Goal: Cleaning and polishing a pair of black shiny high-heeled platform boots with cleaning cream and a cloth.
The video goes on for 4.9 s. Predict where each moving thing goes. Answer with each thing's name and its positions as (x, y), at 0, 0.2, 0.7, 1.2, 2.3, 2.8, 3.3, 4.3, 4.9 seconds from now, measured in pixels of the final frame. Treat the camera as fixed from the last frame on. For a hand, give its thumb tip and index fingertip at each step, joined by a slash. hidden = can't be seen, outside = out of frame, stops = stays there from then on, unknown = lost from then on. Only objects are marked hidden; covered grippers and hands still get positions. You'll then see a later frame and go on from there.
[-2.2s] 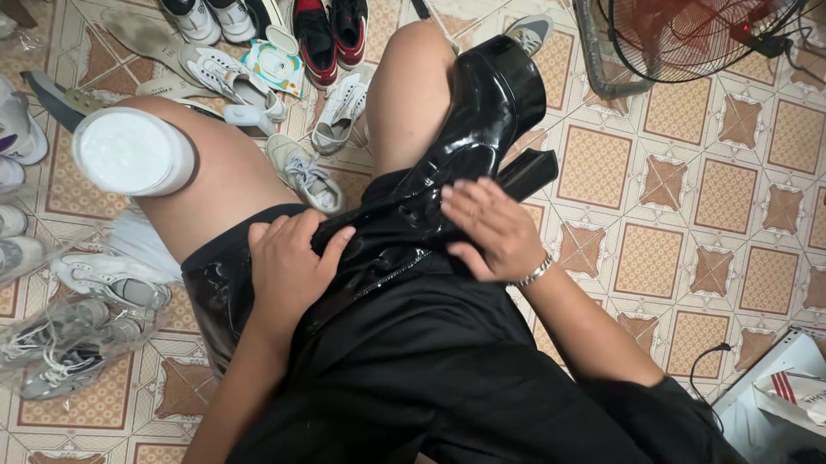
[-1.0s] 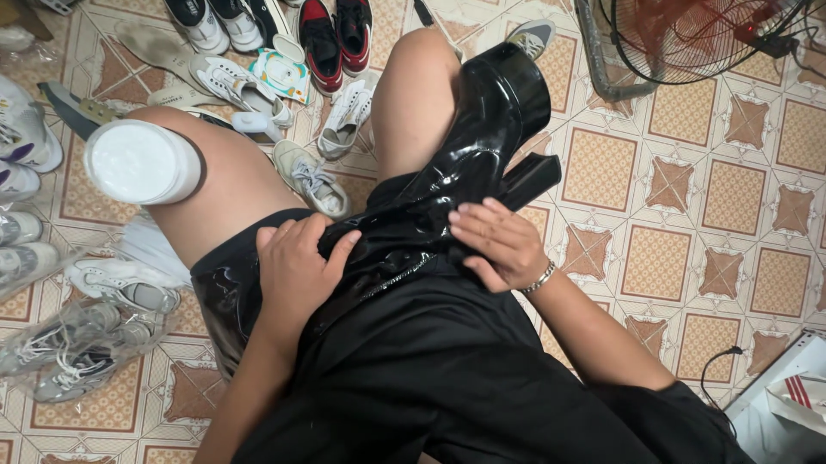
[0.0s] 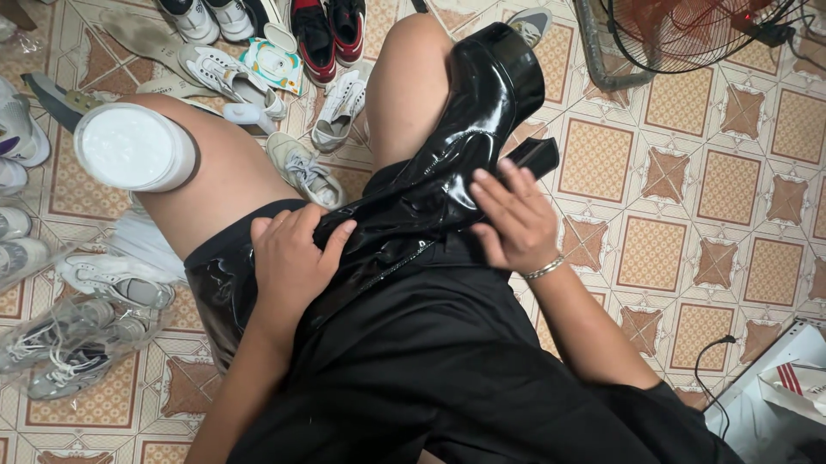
black shiny high-heeled platform boot: (394, 217) (395, 219) (395, 221) (396, 220) (395, 210) (384, 229) (368, 228) stops
left hand: (352, 223)/(324, 221) (353, 225)/(324, 221) (353, 224)/(326, 220) (354, 223)/(326, 222) (353, 222)/(327, 221) (350, 231)/(321, 224) (345, 234)/(320, 229) (334, 213)/(325, 213) (325, 210)/(314, 208)
right hand: (476, 216)/(475, 183) (462, 251)/(449, 226) (471, 243)/(458, 228) (476, 235)/(462, 224) (474, 97)/(469, 58) (267, 142)/(254, 104) (186, 210)/(179, 182) (436, 189)/(441, 176) (423, 232)/(411, 206)

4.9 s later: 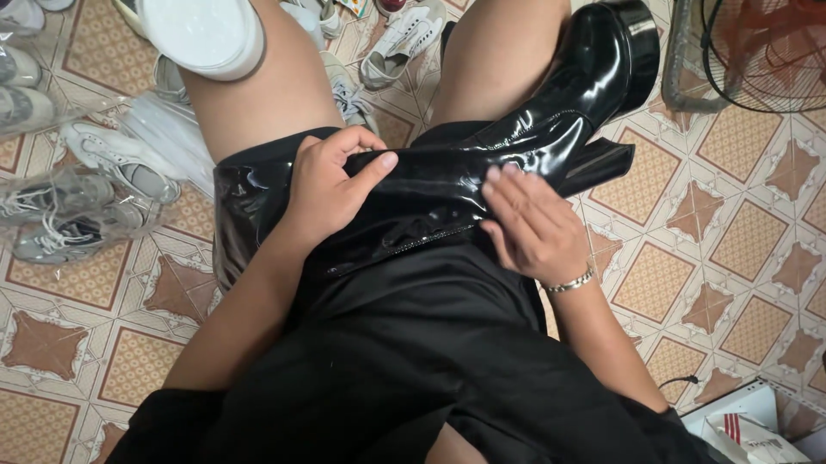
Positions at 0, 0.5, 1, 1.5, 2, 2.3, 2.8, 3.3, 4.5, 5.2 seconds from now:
left hand: (393, 160)/(379, 154) (391, 160)/(376, 156) (388, 159)/(374, 156) (387, 157)/(373, 153) (386, 157)/(372, 152) stops
right hand: (487, 213)/(487, 183) (459, 212)/(463, 171) (453, 244)/(447, 215) (480, 223)/(477, 210) (462, 198)/(460, 162) (425, 234)/(418, 186) (424, 247)/(410, 201) (439, 259)/(430, 226) (452, 220)/(457, 175) (533, 156)/(535, 129)

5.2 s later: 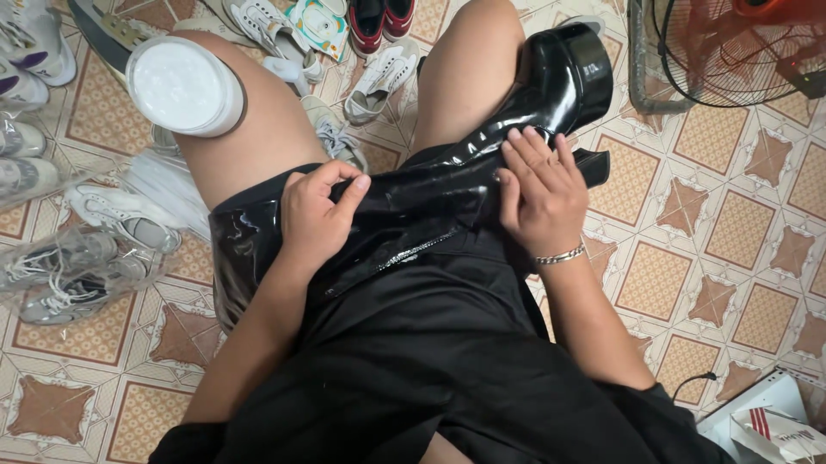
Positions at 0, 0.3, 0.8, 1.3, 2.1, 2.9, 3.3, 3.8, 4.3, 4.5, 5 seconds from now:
right hand: (508, 169)/(507, 145) (473, 190)/(465, 169) (515, 187)/(509, 161) (522, 185)/(525, 146) (496, 207)/(497, 169) (458, 221)/(450, 194) (450, 233)/(444, 188) (489, 246)/(468, 224) (544, 172)/(530, 141) (504, 205)/(488, 177) (550, 182)/(543, 152)

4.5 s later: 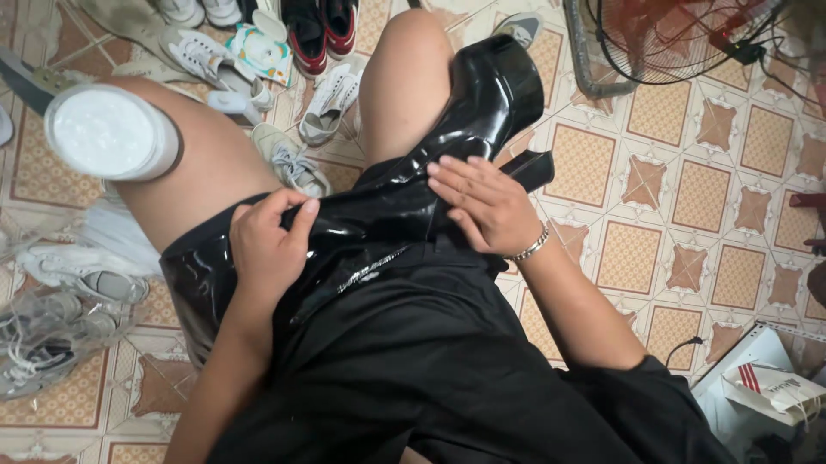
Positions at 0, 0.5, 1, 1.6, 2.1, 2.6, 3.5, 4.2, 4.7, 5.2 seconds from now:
black shiny high-heeled platform boot: (374, 226) (376, 222) (380, 226) (379, 223) (372, 224) (371, 200) (358, 200) (349, 207) stops
left hand: (315, 201)/(307, 206) (318, 198)/(308, 203) (319, 200)/(310, 205) (324, 202)/(314, 205) (317, 221)/(302, 203) (278, 240)/(250, 205) (305, 201)/(282, 164) (306, 206)/(278, 166) (294, 207)/(270, 175) (297, 208)/(262, 170)
right hand: (453, 205)/(432, 181) (493, 177)/(479, 149) (460, 250)/(436, 233) (591, 113)/(568, 106) (485, 61)/(490, 34) (518, 20)/(524, 7) (420, 241)/(404, 206) (403, 221)/(392, 220) (160, 213)/(139, 180) (144, 211)/(110, 174)

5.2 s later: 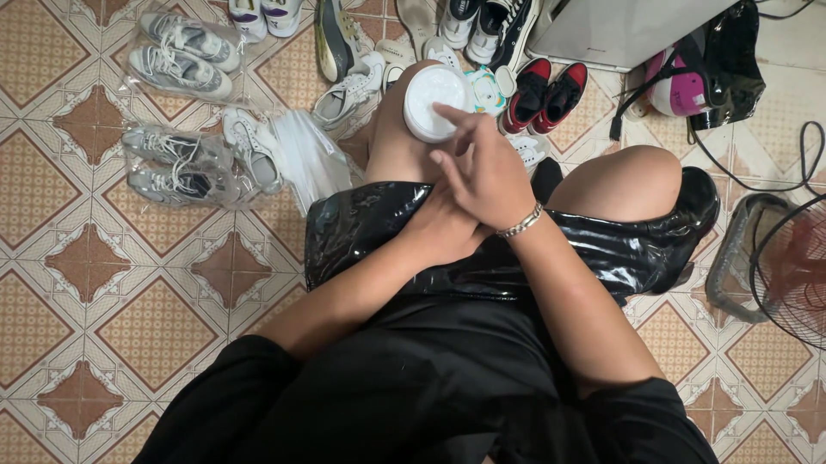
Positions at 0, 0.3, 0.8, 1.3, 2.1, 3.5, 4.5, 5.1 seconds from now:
left hand: (495, 226)/(500, 184) (503, 232)/(520, 197) (518, 211)/(545, 191) (518, 212)/(543, 189) (519, 214)/(544, 190) (512, 220)/(525, 193) stops
right hand: (435, 155)/(455, 123) (572, 211)/(587, 189) (538, 297)/(562, 265) (545, 300)/(557, 266) (572, 322)/(586, 282) (522, 272)/(554, 224) (555, 327)/(541, 293) (555, 327)/(549, 304)

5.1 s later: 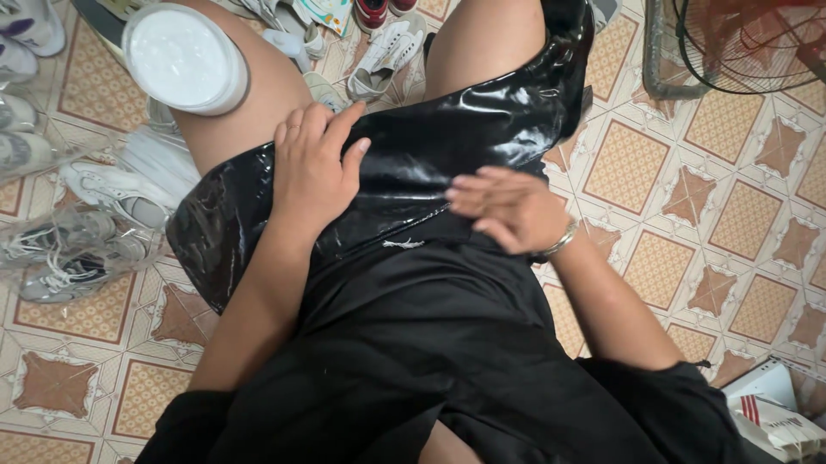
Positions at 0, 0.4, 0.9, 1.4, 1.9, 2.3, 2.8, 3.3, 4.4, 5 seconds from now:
black shiny high-heeled platform boot: (408, 165) (397, 174) (398, 169) (401, 169) (396, 176) (391, 174) (388, 175) (384, 176) (388, 168) (390, 166)
left hand: (365, 144)/(361, 104) (360, 144)/(358, 104) (359, 143)/(355, 97) (359, 148)/(348, 101) (362, 151)/(349, 106) (359, 152)/(348, 104) stops
right hand: (476, 224)/(458, 206) (413, 215)/(405, 156) (414, 170)/(425, 98) (435, 187)/(428, 129) (431, 195)/(408, 168) (385, 192)/(372, 146) (392, 197)/(373, 158) (405, 192)/(382, 168) (411, 171)/(398, 137) (442, 210)/(422, 193)

